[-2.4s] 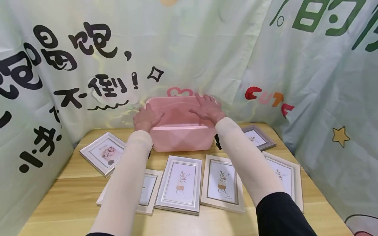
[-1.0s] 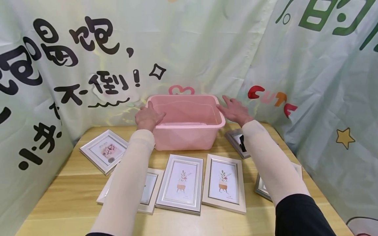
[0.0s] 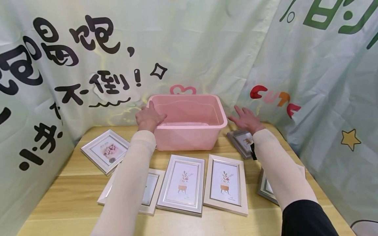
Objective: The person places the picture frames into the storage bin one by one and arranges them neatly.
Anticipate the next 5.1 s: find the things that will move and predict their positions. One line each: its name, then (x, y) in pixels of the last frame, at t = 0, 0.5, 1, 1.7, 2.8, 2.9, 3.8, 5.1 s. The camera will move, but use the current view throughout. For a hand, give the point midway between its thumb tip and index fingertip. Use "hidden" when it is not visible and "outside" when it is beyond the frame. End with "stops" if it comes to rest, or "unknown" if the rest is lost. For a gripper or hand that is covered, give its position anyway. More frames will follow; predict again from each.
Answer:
gray picture frame with plant print: (247, 140) (247, 140) (247, 140) (247, 140) (247, 140) (247, 140) (255, 134) (246, 131)
right hand: (235, 110) (243, 118) (247, 123) (254, 132) (263, 134) (265, 134) (272, 136) (262, 129)

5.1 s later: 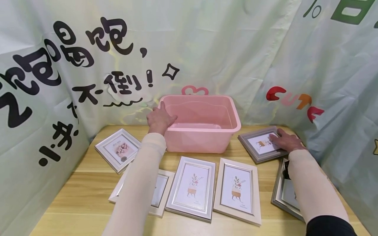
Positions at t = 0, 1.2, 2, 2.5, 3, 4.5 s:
gray picture frame with plant print: (264, 144) (263, 141) (262, 138) (262, 137) (261, 135) (258, 134)
right hand: (279, 133) (276, 130) (274, 125) (273, 123) (271, 121) (268, 121)

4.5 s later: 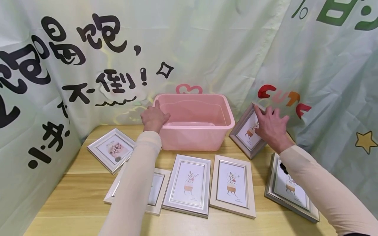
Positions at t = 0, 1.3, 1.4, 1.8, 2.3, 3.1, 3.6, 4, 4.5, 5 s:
gray picture frame with plant print: (252, 130) (252, 130) (251, 130) (251, 131) (251, 132) (254, 121) (254, 114) (256, 109) (260, 101) (261, 95)
right hand: (260, 118) (260, 113) (259, 113) (256, 112) (255, 112) (259, 100) (263, 92) (269, 85) (280, 77) (283, 72)

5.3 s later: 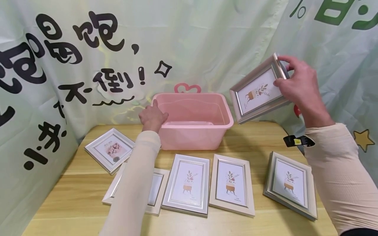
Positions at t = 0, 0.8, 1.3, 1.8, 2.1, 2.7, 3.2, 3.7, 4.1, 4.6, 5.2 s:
gray picture frame with plant print: (259, 91) (253, 87) (248, 85) (244, 89) (242, 92) (239, 96) (236, 97) (234, 99) (230, 102) (228, 104) (227, 105)
right hand: (282, 67) (277, 63) (273, 62) (268, 67) (264, 70) (258, 72) (253, 74) (251, 76) (246, 79) (243, 82) (240, 84)

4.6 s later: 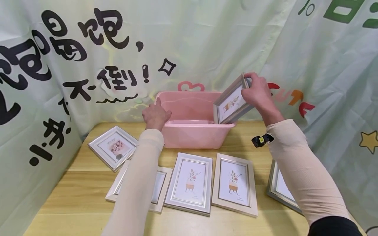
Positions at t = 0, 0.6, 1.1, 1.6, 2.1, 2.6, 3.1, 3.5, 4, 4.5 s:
gray picture frame with plant print: (233, 103) (231, 104) (229, 107) (227, 109) (225, 110) (225, 111) (224, 112) stops
right hand: (249, 81) (246, 83) (242, 87) (237, 91) (236, 93) (234, 94) (231, 96) (229, 98) stops

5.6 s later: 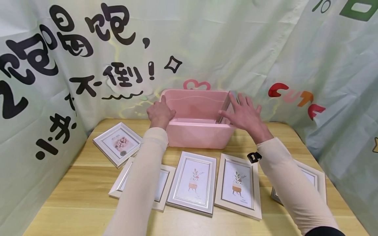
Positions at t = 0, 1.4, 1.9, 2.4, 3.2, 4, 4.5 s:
right hand: (229, 101) (254, 121) (259, 128) (267, 139) (283, 152) (295, 160) unknown

